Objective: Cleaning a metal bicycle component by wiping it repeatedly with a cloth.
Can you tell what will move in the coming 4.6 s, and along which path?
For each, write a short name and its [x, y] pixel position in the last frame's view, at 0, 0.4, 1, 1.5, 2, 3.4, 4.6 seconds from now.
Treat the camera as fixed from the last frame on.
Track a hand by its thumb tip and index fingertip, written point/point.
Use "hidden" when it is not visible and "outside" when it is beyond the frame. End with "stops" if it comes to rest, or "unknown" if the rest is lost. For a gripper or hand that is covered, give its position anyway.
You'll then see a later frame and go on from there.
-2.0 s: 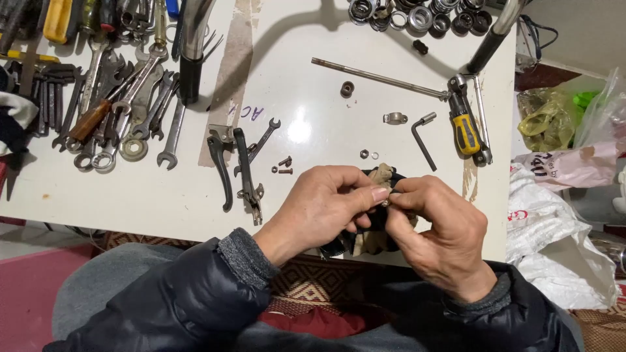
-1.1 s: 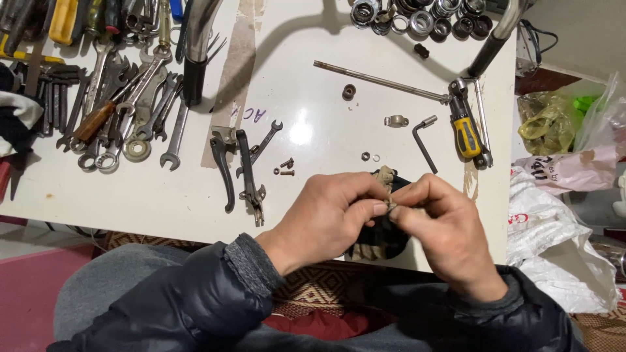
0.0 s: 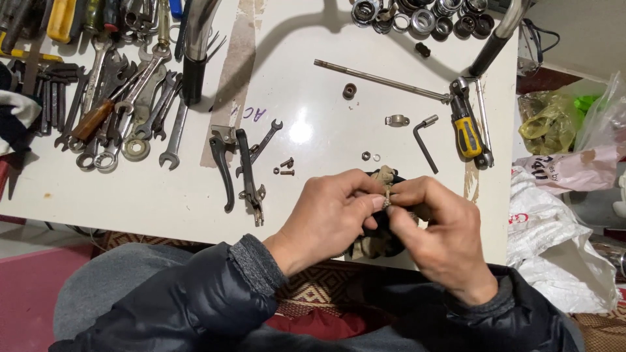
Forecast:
black and beige striped cloth: [377, 233] [380, 228] [382, 228] [378, 223] [384, 228] [381, 226] [374, 218]
short silver bolt: [387, 200] [389, 197] [391, 197] hidden hidden [388, 193] [372, 167]
left hand: [381, 201]/[386, 200] [383, 196]/[385, 197] [381, 198]/[385, 196] [375, 186]/[380, 182] [383, 200]/[381, 203] [379, 192]/[380, 194] [374, 169]/[375, 164]
right hand: [395, 207]/[394, 202] [394, 200]/[398, 190] [397, 205]/[401, 200] [394, 198]/[396, 178] [393, 205]/[398, 191] [396, 202]/[401, 194] [407, 192]/[410, 180]

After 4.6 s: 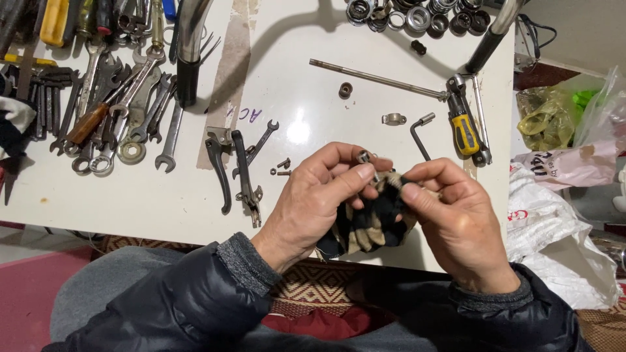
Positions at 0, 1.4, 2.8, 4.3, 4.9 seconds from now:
black and beige striped cloth: [372, 217] [376, 200] [375, 197] [385, 215] [382, 217]
short silver bolt: [369, 166] hidden hidden [382, 196] [390, 196]
left hand: [370, 169]/[372, 163] [375, 201]/[374, 222] [359, 201]/[368, 213] [374, 195]/[384, 190] [381, 197]/[387, 205]
right hand: [405, 191]/[408, 179] [398, 206]/[393, 205] [394, 209]/[389, 197] [399, 198]/[399, 188] [403, 205]/[406, 198]

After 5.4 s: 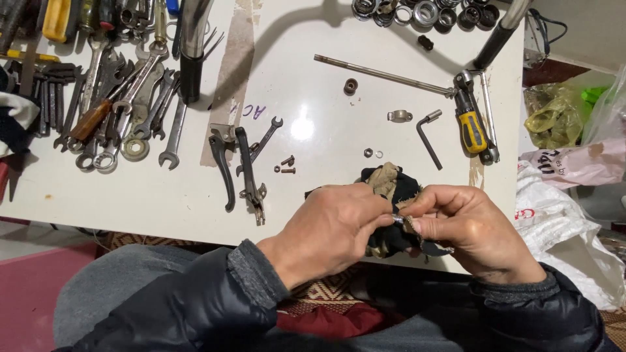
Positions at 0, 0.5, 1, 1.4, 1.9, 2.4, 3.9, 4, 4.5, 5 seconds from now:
black and beige striped cloth: [387, 205] [374, 208] [374, 209] [366, 211] [361, 218] [364, 220] [368, 210] [364, 211] [356, 208] [358, 212]
short silver bolt: [397, 219] [366, 167] [372, 150] [373, 139] [372, 149] [373, 127] [370, 103] [373, 102] stops
left hand: [391, 219]/[386, 221] [359, 170]/[359, 164] [366, 151]/[362, 146] [368, 141]/[364, 136] [382, 162]/[369, 136] [381, 136]/[371, 122] [381, 113]/[363, 101] [377, 111]/[359, 98] unknown
right hand: [408, 228]/[404, 219] [430, 189]/[416, 179] [412, 183]/[414, 167] [393, 205]/[399, 177] [393, 214]/[396, 209] [394, 210]/[396, 210] [406, 200]/[402, 201] [406, 200]/[402, 201] [402, 199]/[394, 194] [403, 200]/[391, 198]

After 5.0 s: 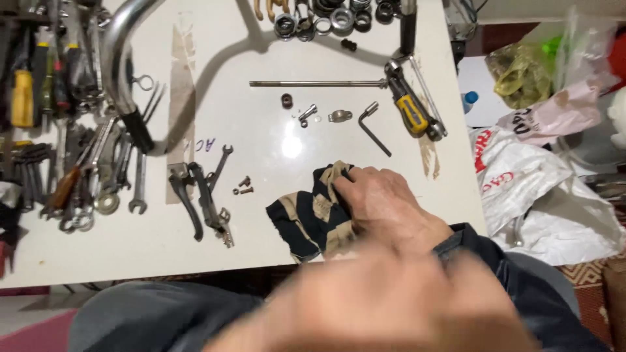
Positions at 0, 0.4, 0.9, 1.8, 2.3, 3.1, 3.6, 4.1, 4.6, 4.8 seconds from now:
black and beige striped cloth: [315, 215] [319, 216] [364, 190] [384, 163] [332, 206] [331, 214] [363, 204] [331, 199] [323, 233] [345, 211]
long steel stem bolt: [318, 84] [318, 84] [317, 90] [285, 161] [253, 225] [246, 220] [255, 213] [244, 211] [252, 220] [241, 207]
right hand: [353, 194]/[343, 195] [358, 191]/[355, 195] [404, 170]/[386, 174] [426, 139]/[412, 132] [356, 208]/[345, 194] [356, 188]/[349, 183] [398, 148]/[390, 146] [352, 197]/[340, 180] [344, 204]/[331, 199] [389, 165]/[374, 161]

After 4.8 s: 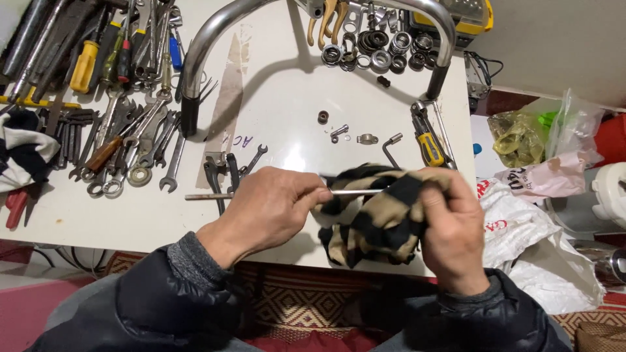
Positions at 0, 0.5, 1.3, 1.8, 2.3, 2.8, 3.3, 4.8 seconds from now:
black and beige striped cloth: [378, 215] [361, 210] [378, 219] [371, 204] [371, 215] [363, 221] [374, 214] [372, 228]
long steel stem bolt: [286, 195] [283, 196] [292, 202] [293, 197] [289, 196] [291, 209] [298, 193] [282, 195]
left hand: [323, 194]/[324, 205] [323, 195]/[325, 210] [328, 202]/[329, 219] [329, 193]/[328, 209] [330, 194]/[331, 209] [332, 201]/[305, 223] [332, 189]/[321, 214] [344, 210]/[328, 210]
right hand: [424, 180]/[412, 175] [384, 197]/[383, 186] [397, 188]/[398, 195] [414, 185]/[408, 178] [408, 180]/[402, 176] [401, 213]/[391, 199] [420, 190]/[406, 176] [377, 208]/[376, 206]

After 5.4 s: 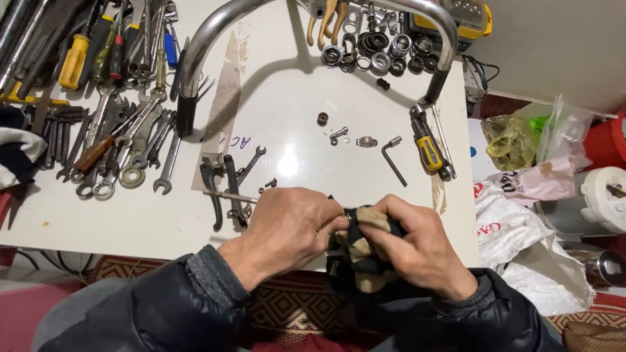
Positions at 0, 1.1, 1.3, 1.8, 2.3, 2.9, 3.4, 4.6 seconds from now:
black and beige striped cloth: [362, 248] [363, 243] [354, 243] [362, 242] [359, 249] [367, 223] [362, 227] [384, 230]
long steel stem bolt: [291, 206] [283, 209] [281, 212] [276, 207] [286, 200] [271, 181] [266, 194] [303, 189]
left hand: [348, 220]/[327, 234] [337, 211]/[327, 219] [336, 213]/[325, 223] [330, 213]/[319, 218] [346, 213]/[341, 227] [313, 189]/[306, 186] [327, 202]/[315, 212] [331, 186]/[344, 184]
right hand: [372, 231]/[372, 234] [365, 216]/[360, 206] [356, 228]/[351, 222] [370, 228]/[367, 222] [364, 234]/[357, 222] [404, 196]/[400, 189] [386, 198]/[386, 193] [428, 179]/[416, 171]

